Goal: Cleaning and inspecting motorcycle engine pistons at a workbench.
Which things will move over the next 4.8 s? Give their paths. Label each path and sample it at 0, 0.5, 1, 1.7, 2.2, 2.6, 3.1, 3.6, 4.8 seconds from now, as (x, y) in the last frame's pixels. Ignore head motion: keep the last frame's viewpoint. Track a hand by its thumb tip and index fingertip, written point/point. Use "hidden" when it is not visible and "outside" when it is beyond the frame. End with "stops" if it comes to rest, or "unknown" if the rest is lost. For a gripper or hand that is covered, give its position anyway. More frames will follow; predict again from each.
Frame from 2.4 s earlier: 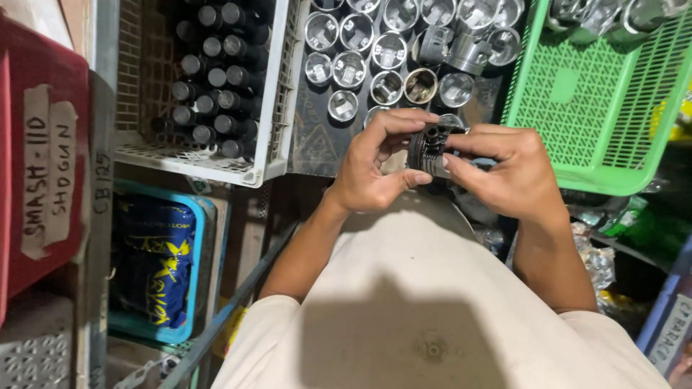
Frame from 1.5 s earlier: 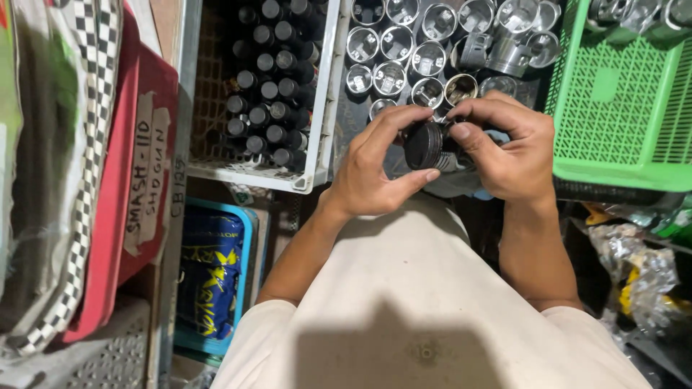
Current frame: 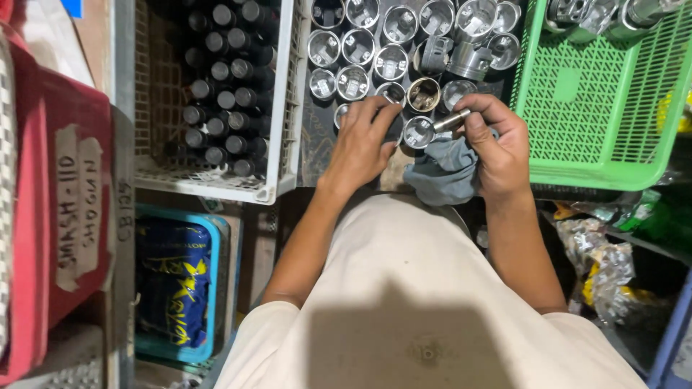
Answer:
steel piston wrist pin: (452, 120) (435, 121) (417, 108) hidden hidden hidden hidden (400, 127) (484, 143)
blue-grey cleaning rag: (444, 171) (430, 170) (457, 163) (453, 132) (414, 122) (422, 123) (453, 128) (416, 132) (475, 129)
left hand: (391, 144)/(400, 107) (419, 146)/(416, 109) (408, 115)/(411, 100) (443, 135)/(417, 96) (403, 136)/(400, 114) (419, 130)/(412, 119) (445, 133)/(438, 122) (389, 138)/(376, 117) (476, 142)/(478, 137)
right hand: (472, 115)/(457, 111) (450, 124)/(444, 112) (507, 115)/(472, 106) (455, 111)/(451, 96) (438, 132)/(436, 119) (433, 132)/(431, 126) (466, 124)/(463, 127) (443, 136)/(447, 126) (498, 140)/(506, 143)

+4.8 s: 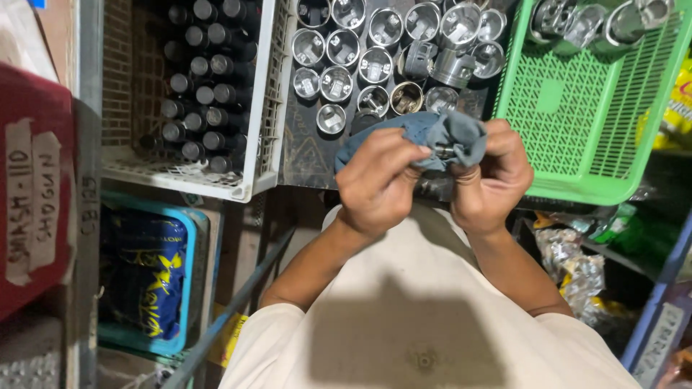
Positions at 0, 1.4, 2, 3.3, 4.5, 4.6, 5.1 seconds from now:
steel piston wrist pin: (441, 153) (380, 132) (445, 143) (383, 156) (423, 167) (416, 173) (387, 173)
blue-grey cleaning rag: (432, 138) (407, 154) (440, 173) (377, 171) (433, 192) (421, 191) (400, 198)
left hand: (430, 152)/(432, 148) (372, 138)/(381, 130) (439, 147)/(443, 132) (378, 159)/(375, 150) (434, 172)/(427, 163) (410, 168)/(411, 181) (382, 181)/(389, 172)
right hand: (457, 151)/(468, 154) (448, 137)/(437, 135) (474, 133)/(468, 130) (399, 166)/(400, 169) (445, 166)/(480, 192) (436, 171)/(470, 197) (421, 183)/(445, 189)

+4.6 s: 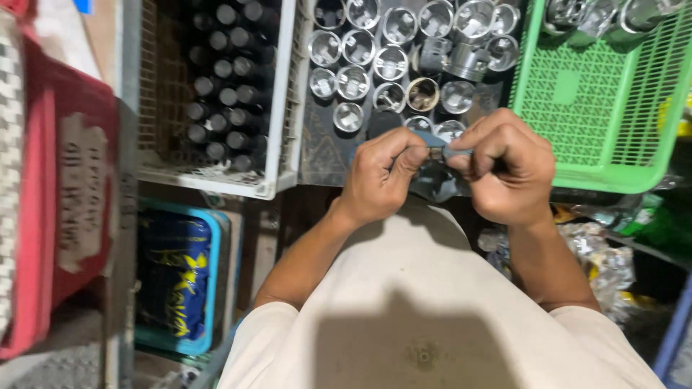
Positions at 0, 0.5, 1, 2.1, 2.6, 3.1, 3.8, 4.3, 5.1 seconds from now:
dark carbon-stained piston: (384, 124) (384, 124) (384, 124) (383, 109) (407, 127) (383, 127) (433, 128) (437, 128) (438, 139)
steel piston wrist pin: (430, 153) (402, 154) (404, 171) hidden hidden hidden hidden hidden hidden
blue-grey cleaning rag: (435, 173) (415, 181) (452, 188) (380, 160) (413, 179) (421, 142) (411, 169) (411, 164) (425, 172)
left hand: (424, 147)/(425, 163) (397, 161)/(404, 154) (413, 178)/(414, 160) (330, 129)/(333, 124) (419, 157)/(394, 98) (397, 145)/(366, 99) (398, 136)/(377, 91) (370, 120)/(366, 107) (411, 156)/(408, 110)
right hand: (449, 152)/(484, 177) (435, 165)/(459, 169) (493, 164)/(480, 150) (378, 134)/(392, 90) (433, 140)/(411, 102) (430, 123)/(426, 97) (447, 127)/(437, 123) (447, 127)/(440, 119) (446, 136)/(440, 128)

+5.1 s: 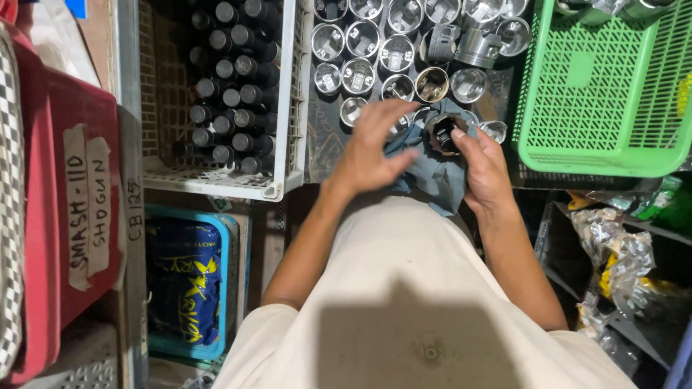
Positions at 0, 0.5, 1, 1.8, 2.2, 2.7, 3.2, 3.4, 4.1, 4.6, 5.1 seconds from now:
dark carbon-stained piston: (447, 134) (402, 129) (384, 133) (383, 145) (390, 151) (379, 151) (390, 151) (389, 152) (378, 147) (375, 147) (372, 150)
blue-grey cleaning rag: (435, 169) (423, 168) (435, 159) (414, 171) (436, 169) (423, 178) (435, 205) (434, 201) (443, 184) (400, 175) (392, 190)
left hand: (421, 154)/(416, 107) (432, 152)/(397, 100) (404, 140)/(374, 105) (404, 175)/(392, 118) (409, 178)/(390, 122) (403, 185)/(384, 120) (409, 177)/(391, 117) (404, 178)/(392, 120) (396, 186)/(378, 116) (395, 185)/(377, 116) (389, 177)/(372, 126)
right hand: (456, 130)/(448, 123) (451, 113)/(425, 126) (465, 128)/(461, 108) (421, 165)/(396, 142) (466, 149)/(447, 137) (438, 174)/(424, 136) (442, 175)/(420, 158) (439, 166)/(415, 149) (464, 148)/(438, 140) (414, 180)/(392, 156) (409, 183)/(386, 170)

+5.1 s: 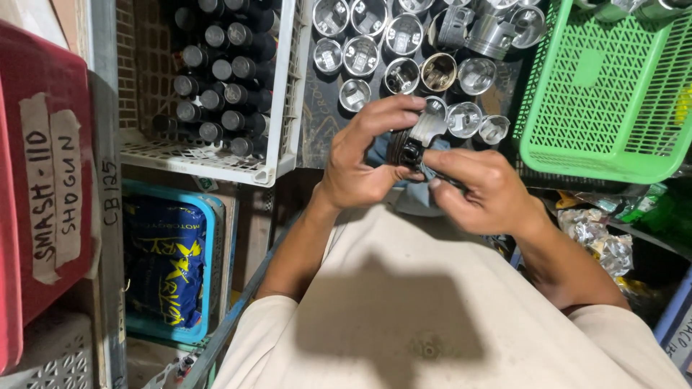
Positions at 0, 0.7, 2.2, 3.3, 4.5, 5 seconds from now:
dark carbon-stained piston: (414, 143) (409, 125) (401, 130) (424, 108) (429, 126) (428, 122)
blue-grey cleaning rag: (422, 186) (455, 130) (427, 157) (430, 146) (454, 152) (459, 147)
left hand: (429, 174)/(417, 116) (400, 159)/(405, 84) (409, 170)/(412, 92) (414, 122)/(421, 101) (444, 157)/(415, 99) (437, 160)/(415, 98)
right hand: (440, 180)/(417, 163) (463, 134)/(459, 97) (450, 160)/(432, 134) (448, 132)/(441, 113) (457, 130)/(461, 146) (451, 146)/(458, 149)

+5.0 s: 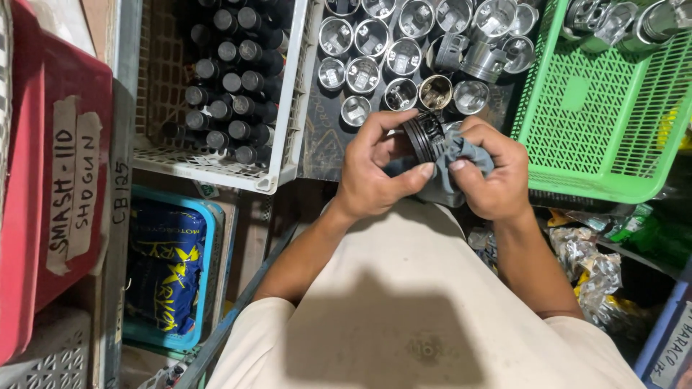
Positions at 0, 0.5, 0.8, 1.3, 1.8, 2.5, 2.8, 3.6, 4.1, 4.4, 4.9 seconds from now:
dark carbon-stained piston: (425, 138) (424, 138) (426, 129) (438, 146) (422, 135) (426, 138) (423, 139) (420, 132) (427, 130) (427, 135) (425, 126)
blue-grey cleaning rag: (454, 162) (453, 160) (459, 150) (465, 157) (470, 161) (459, 159) (456, 166) (450, 156) (456, 149) (459, 148) (459, 135)
left hand: (433, 174)/(413, 116) (443, 177)/(413, 97) (439, 167)/(415, 104) (446, 181)/(426, 122) (419, 172)/(411, 112) (437, 163)/(434, 122) (429, 157)/(430, 119) (435, 160)/(411, 103) (442, 157)/(421, 112) (431, 146)/(431, 127) (429, 143)/(426, 116)
right hand: (447, 161)/(453, 164) (456, 168)/(443, 149) (482, 146)/(460, 127) (458, 145)/(463, 159) (514, 135)/(500, 120) (452, 150)/(458, 142) (447, 146)/(454, 142) (434, 150)/(439, 138) (467, 128)/(458, 126) (451, 126)/(454, 138) (480, 111)/(460, 134)

